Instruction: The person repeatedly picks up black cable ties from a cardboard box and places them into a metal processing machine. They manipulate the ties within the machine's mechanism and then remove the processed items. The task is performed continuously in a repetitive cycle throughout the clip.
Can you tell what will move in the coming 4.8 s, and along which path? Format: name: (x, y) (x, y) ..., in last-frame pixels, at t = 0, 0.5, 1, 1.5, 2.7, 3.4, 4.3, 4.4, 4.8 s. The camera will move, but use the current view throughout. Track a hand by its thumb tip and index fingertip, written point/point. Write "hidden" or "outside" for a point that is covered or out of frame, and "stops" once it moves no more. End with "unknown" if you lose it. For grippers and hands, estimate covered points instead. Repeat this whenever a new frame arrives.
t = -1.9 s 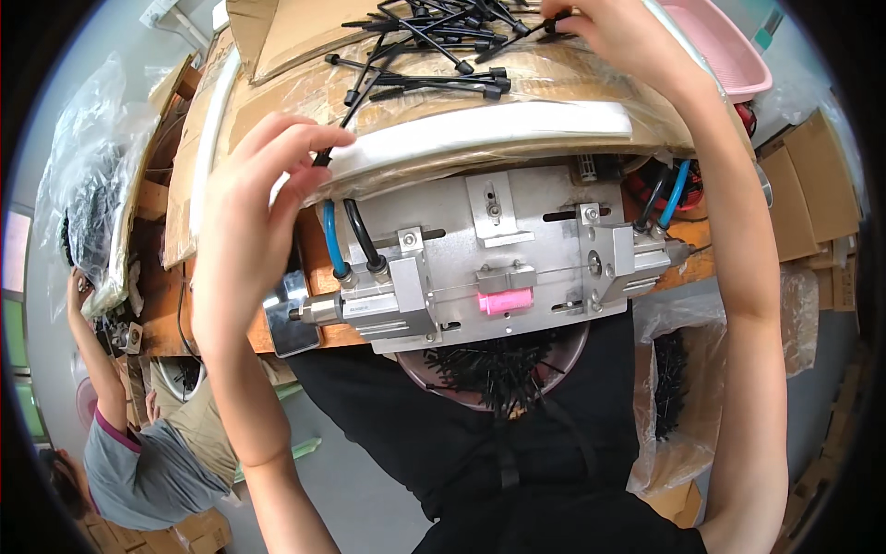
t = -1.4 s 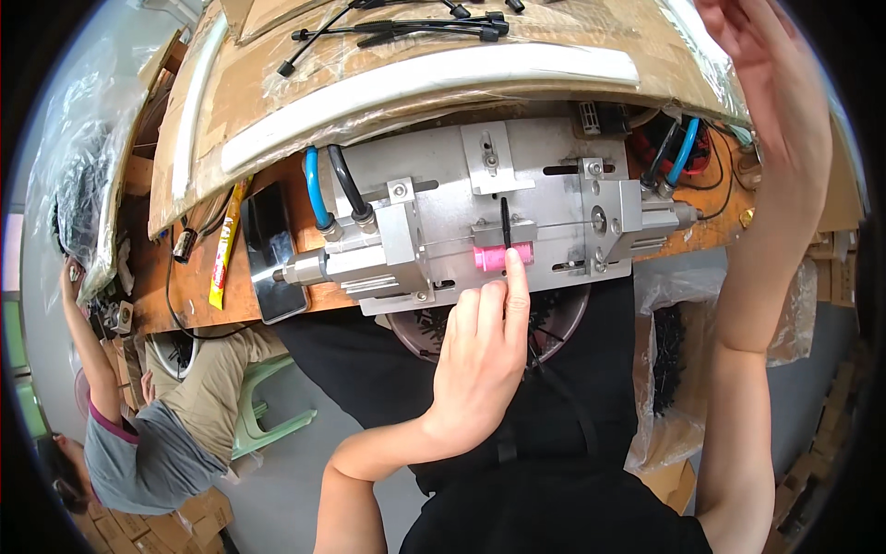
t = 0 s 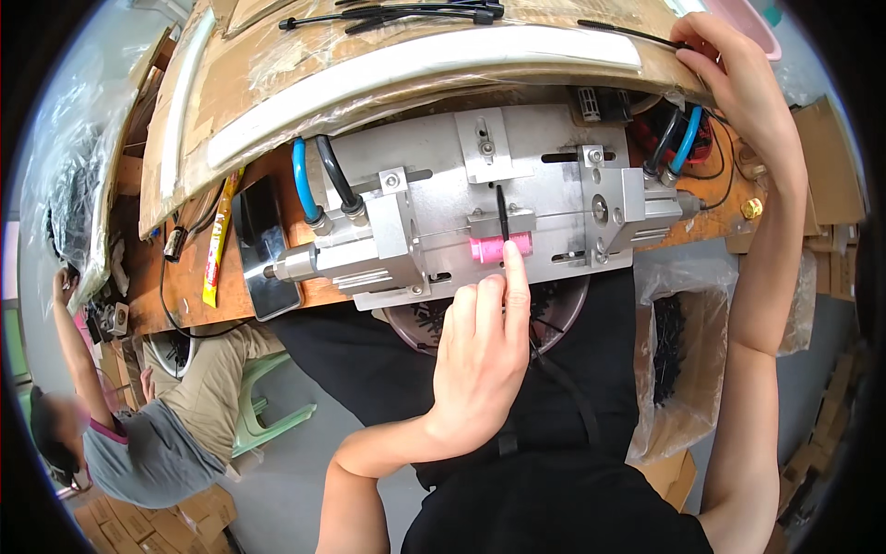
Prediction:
black cable tie: (631, 33) (546, 318) (502, 232) (498, 241) hidden hidden hidden hidden hidden
black cable tie: hidden hidden hidden outside (531, 240) (497, 253) hidden hidden hidden
black cable tie: hidden hidden hidden hidden hidden hidden (484, 225) (503, 255) hidden
black cable tie: (419, 17) (419, 17) (419, 17) (419, 17) (419, 17) (419, 17) (650, 153) (576, 296) (499, 234)
left hand: (493, 315)/(507, 243) (434, 130)/(444, 77) (535, 14)/(479, 10) outside (444, 86)/(441, 34) outside (493, 291)/(510, 216) (476, 193)/(500, 117) (421, 29)/(422, 22)
right hand: (680, 46)/(668, 24) (567, 305)/(570, 268) (505, 307)/(502, 249) outside (531, 308)/(536, 252) (532, 45)/(519, 20) (618, 272)/(635, 193) (563, 306)/(574, 243) (501, 306)/(500, 249)

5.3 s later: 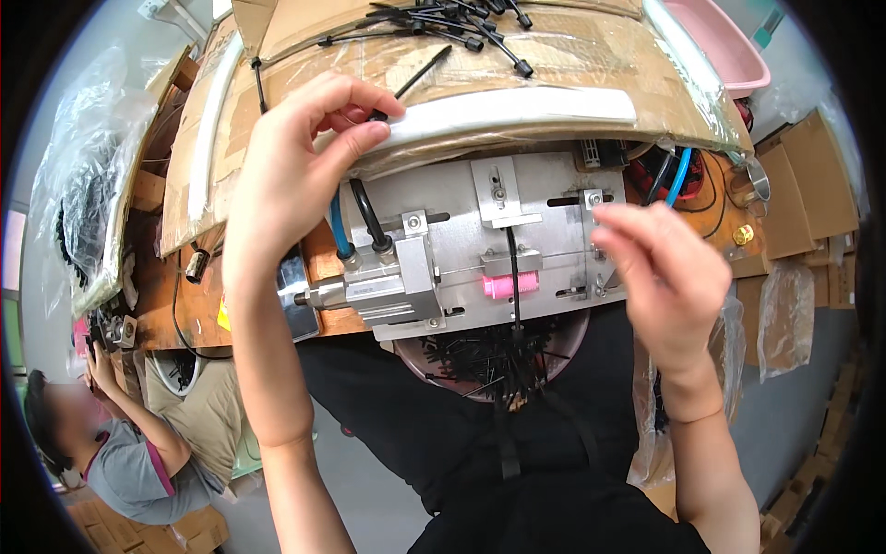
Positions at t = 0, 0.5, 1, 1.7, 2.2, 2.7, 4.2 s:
black cable tie: (414, 79) (414, 79) (388, 94) (376, 86) (376, 86) (376, 86) hidden
black cable tie: hidden hidden hidden (360, 134) (510, 258) (524, 271) hidden
black cable tie: hidden hidden hidden (705, 27) (753, 93) (556, 279) hidden
left hand: (380, 130)/(388, 115) (384, 133)/(396, 117) (361, 98)/(377, 83) (389, 248)/(359, 169) (504, 340)/(517, 277) (410, 219)/(424, 171) (485, 262)/(510, 208)
right hand: (595, 234)/(604, 210) (453, 10)/outside outside (702, 15)/outside (795, 155)/(766, 114) (542, 344)/(560, 288) (649, 274)/(666, 231)

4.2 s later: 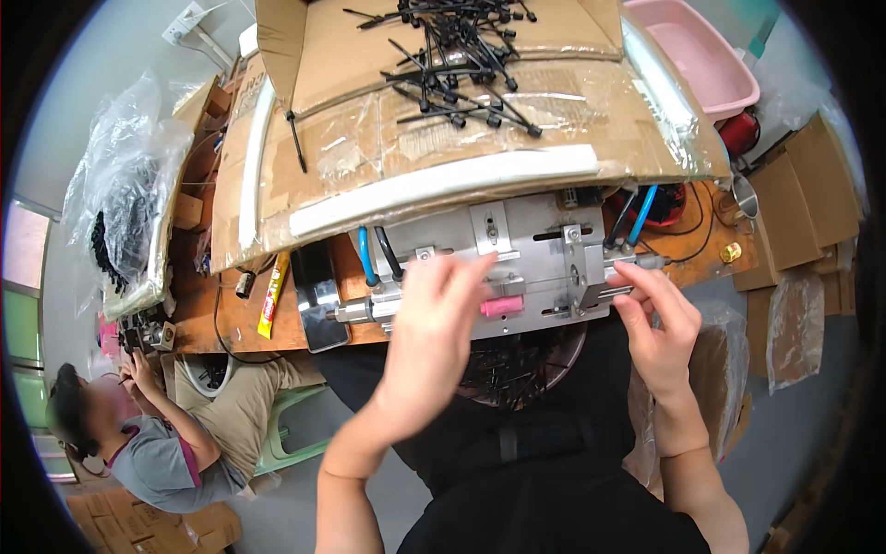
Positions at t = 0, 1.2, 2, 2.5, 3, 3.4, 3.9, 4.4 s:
black cable tie: hidden (376, 61) (502, 282) (508, 303) hidden hidden hidden hidden
black cable tie: hidden (515, 31) (689, 139) (526, 302) (502, 302) hidden hidden hidden
black cable tie: hidden (399, 132) (399, 132) (399, 132) (399, 132) (400, 138) (345, 123) (428, 188)
black cable tie: hidden hidden hidden hidden hidden (451, 105) (575, 79) hidden
left hand: (473, 290)/(489, 250) (359, 92)/(367, 79) (497, 353)/(504, 299) (488, 367)/(485, 311) (463, 337)/(456, 276) (409, 147)/(404, 136) (311, 125)/(329, 127) (432, 270)/(430, 216)
right hand: (609, 296)/(620, 261) (539, 38)/(541, 28) (700, 184)/(686, 143) (535, 351)/(527, 308) (525, 337)/(511, 288) (487, 109)/(491, 97) (601, 70)/(597, 58) (480, 80)/(481, 78)

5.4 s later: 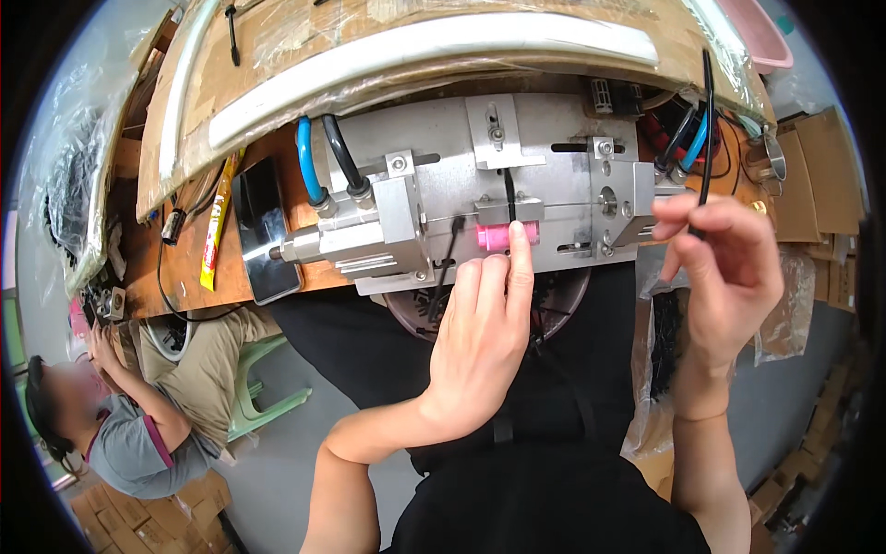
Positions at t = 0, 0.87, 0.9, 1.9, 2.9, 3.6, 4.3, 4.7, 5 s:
black cable tie: (511, 201) (653, 363) (652, 364) (428, 329) (270, 367) (294, 345) (304, 342) (325, 333) (333, 333)
black cable tie: (709, 138) (615, 280) (610, 286) (516, 228) hidden hidden hidden hidden hidden
bunch of black cable ties: hidden hidden hidden hidden (476, 329) (454, 336) (483, 349) (498, 368) (508, 371)
left hand: (495, 299)/(515, 221) (600, 410)/(634, 379) (600, 411)/(633, 379) (492, 378)/(442, 329) (288, 366)/(298, 352) (331, 348)/(344, 340) (340, 349)/(352, 337) (372, 346)/(385, 336) (380, 347)/(394, 338)
right hand: (672, 230)/(697, 202) (687, 394)/(634, 354) (677, 391)/(629, 352) (511, 292)/(514, 235) (483, 325)/(482, 316) (476, 352)/(469, 346) (473, 372)/(458, 371) (486, 402)/(473, 398) (491, 415)/(489, 404)

